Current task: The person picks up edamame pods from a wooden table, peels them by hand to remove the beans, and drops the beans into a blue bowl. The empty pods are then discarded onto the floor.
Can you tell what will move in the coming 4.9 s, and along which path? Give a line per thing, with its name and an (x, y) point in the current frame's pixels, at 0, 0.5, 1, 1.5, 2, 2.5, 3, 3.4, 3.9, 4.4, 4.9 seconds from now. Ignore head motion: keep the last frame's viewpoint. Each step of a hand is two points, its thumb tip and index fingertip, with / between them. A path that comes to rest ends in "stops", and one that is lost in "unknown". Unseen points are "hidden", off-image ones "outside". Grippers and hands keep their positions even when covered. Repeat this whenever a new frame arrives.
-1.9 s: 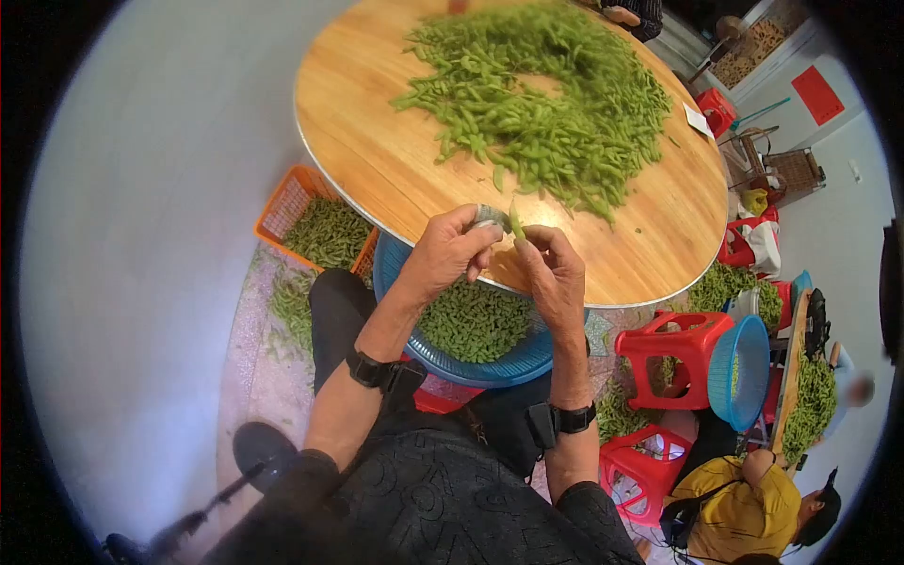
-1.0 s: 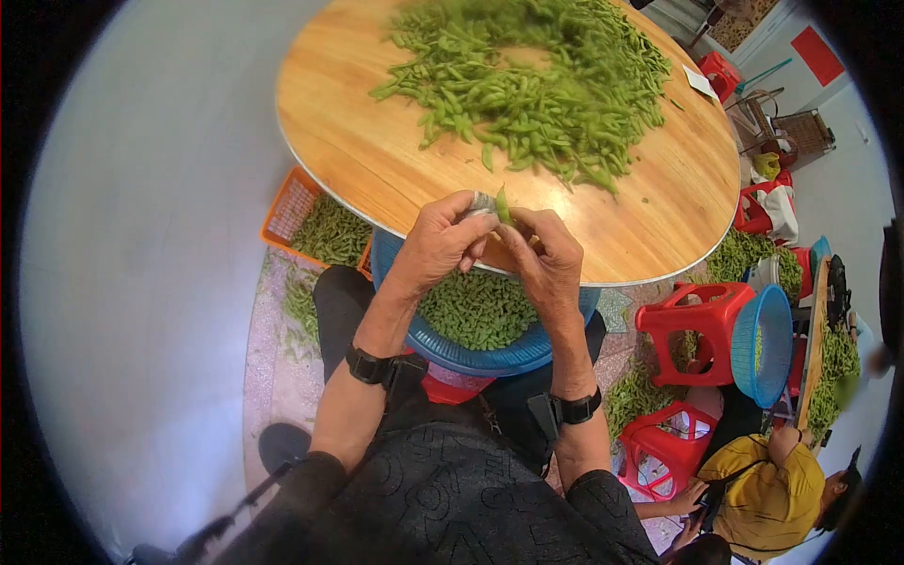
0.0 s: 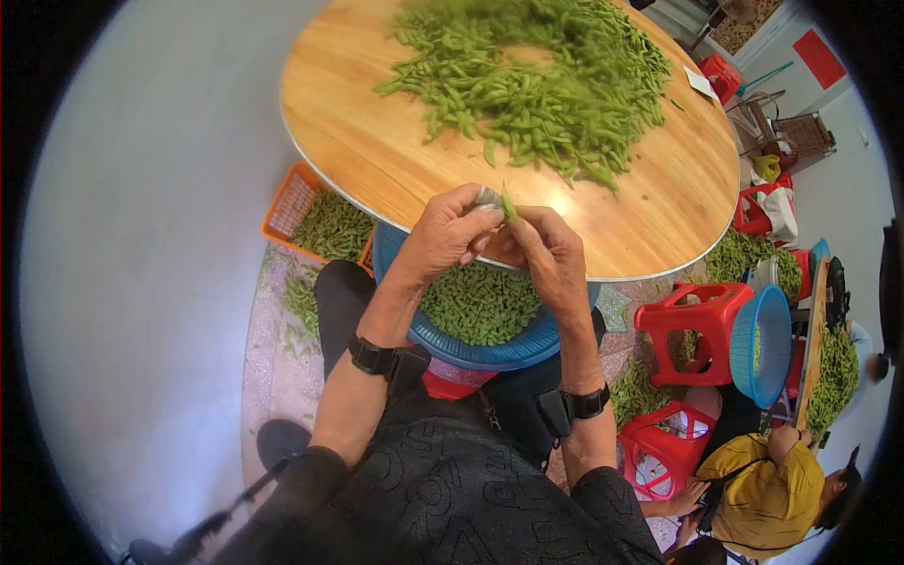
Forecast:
green edamame pod: (508, 206) (511, 214) (508, 197) (504, 198) (508, 193) (508, 199) (507, 203) (465, 199) (295, 232) hidden hidden
left hand: (498, 212)/(500, 219) (497, 212)/(499, 218) (499, 204)/(498, 212) (502, 211)/(500, 220) (500, 206)/(500, 211) (498, 209)/(495, 216) (494, 211)/(493, 216) (456, 212)/(459, 213) (301, 237)/(304, 237) (314, 246)/(318, 247) (461, 211)/(467, 217)
right hand: (516, 223)/(509, 218) (526, 213)/(509, 218) (522, 196)/(508, 191) (516, 194)/(505, 196) (517, 198)/(506, 205) (522, 194)/(519, 212) (520, 198)/(514, 217) (513, 223)/(497, 235) (516, 280)/(499, 266) (535, 138)/(545, 137) (515, 199)/(522, 191)

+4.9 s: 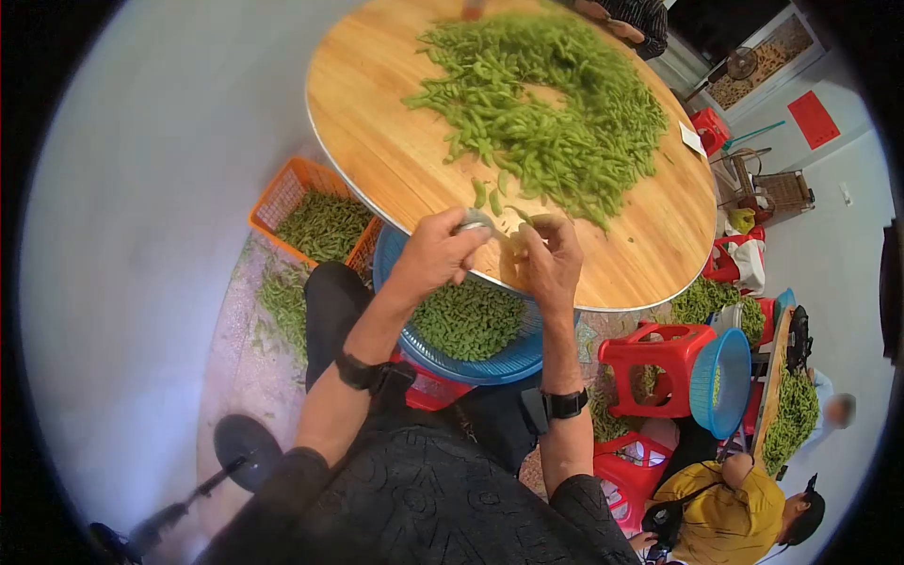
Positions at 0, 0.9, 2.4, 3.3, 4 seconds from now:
green edamame pod: (524, 218) (508, 223) (514, 230) (519, 244) (516, 228)
left hand: (486, 232)/(486, 238) (506, 238)/(507, 242) (510, 243)/(508, 249) (513, 245)/(510, 252) (511, 243)/(513, 245)
right hand: (526, 228)/(532, 221) (515, 246)/(524, 226) (523, 250)/(519, 234) (531, 251)/(514, 233) (525, 239)/(517, 237)

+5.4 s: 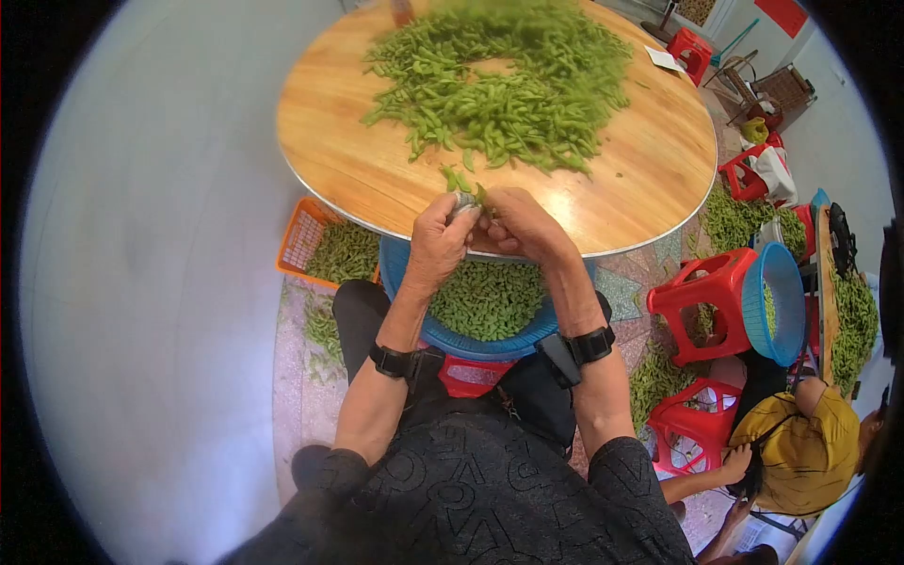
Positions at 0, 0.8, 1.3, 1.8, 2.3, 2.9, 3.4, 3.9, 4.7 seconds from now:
green edamame pod: (482, 198) (486, 210) (478, 203) (414, 199) hidden hidden hidden hidden hidden
green edamame pod: (449, 179) (449, 179) (449, 179) (449, 179) (449, 179) (449, 175) (445, 198) stops
left hand: (475, 209)/(478, 210) (477, 219)/(478, 219) (469, 213)/(476, 211) (408, 213)/(415, 208) (320, 260)/(320, 259) (337, 236)/(346, 230) (425, 212)/(433, 217) (432, 214)/(440, 216) (440, 214)/(446, 216)
right hand: (487, 198)/(485, 217) (486, 200)/(471, 218) (486, 207)/(462, 204) (485, 229)/(467, 228) (473, 246)/(464, 238) (451, 183)/(458, 184) (451, 209)/(448, 217) (456, 212)/(455, 215) (462, 214)/(463, 213)

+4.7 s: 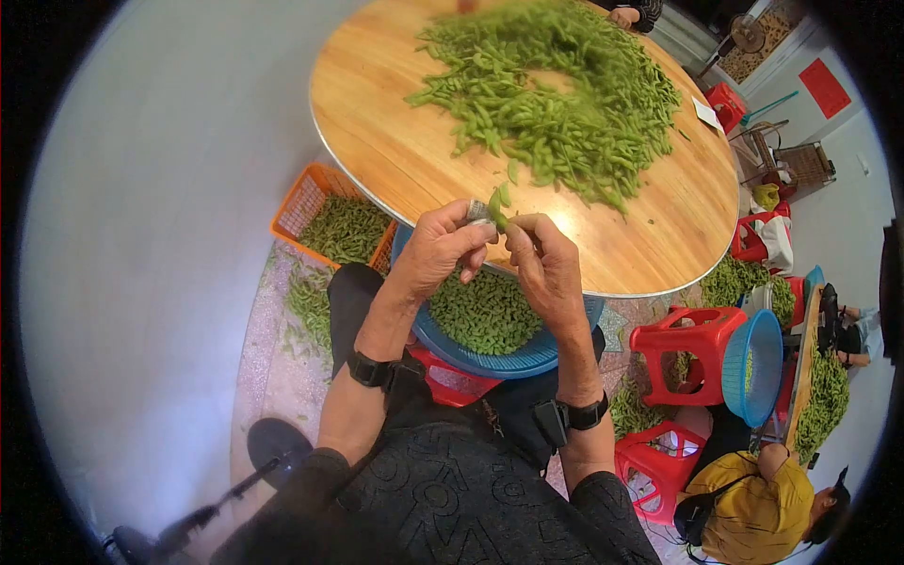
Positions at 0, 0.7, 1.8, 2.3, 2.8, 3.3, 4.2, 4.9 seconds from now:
green edamame pod: (496, 212) (508, 231) (507, 224) (504, 231) (514, 235) (505, 237) (518, 259) (529, 286)
left hand: (489, 227)/(493, 230) (501, 240)/(506, 240) (504, 242)/(501, 246) (505, 247)/(506, 246) (512, 253)/(511, 256) (502, 251)/(494, 257) (512, 265)/(505, 269) (521, 277)/(519, 286)
right hand: (511, 232)/(510, 230) (531, 237)/(516, 245) (525, 223)/(512, 233) (520, 235)/(509, 239) (526, 242)/(516, 246) (526, 287)/(523, 288) (536, 240)/(525, 249) (551, 259)/(536, 265)

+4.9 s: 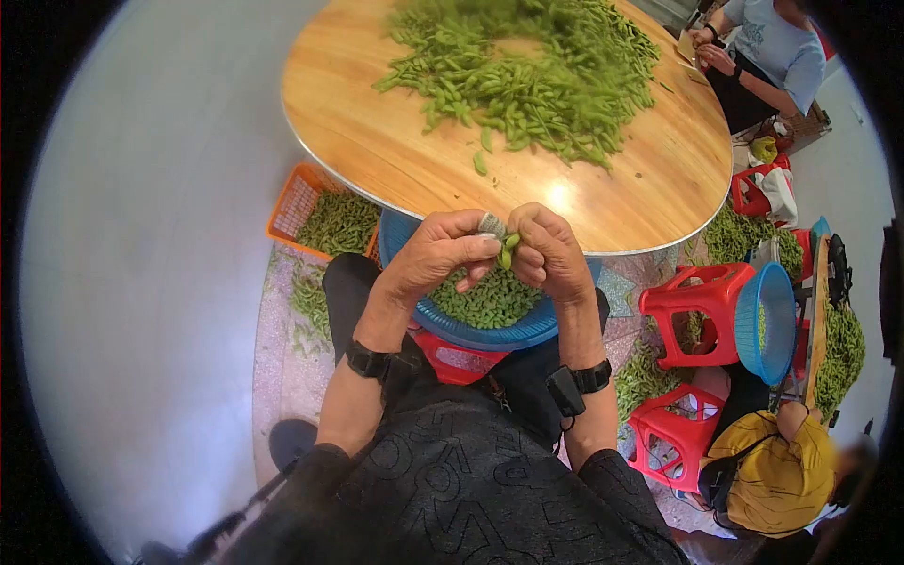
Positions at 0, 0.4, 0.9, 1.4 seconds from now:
green edamame pod: (508, 250) (500, 231) (490, 209) (446, 209)
left hand: (495, 241)/(496, 251) (484, 223)/(487, 228) (482, 218)/(482, 223) (430, 219)/(430, 220)
right hand: (526, 219)/(512, 228) (494, 212)/(500, 217) (496, 213)/(490, 208) (496, 234)/(492, 222)

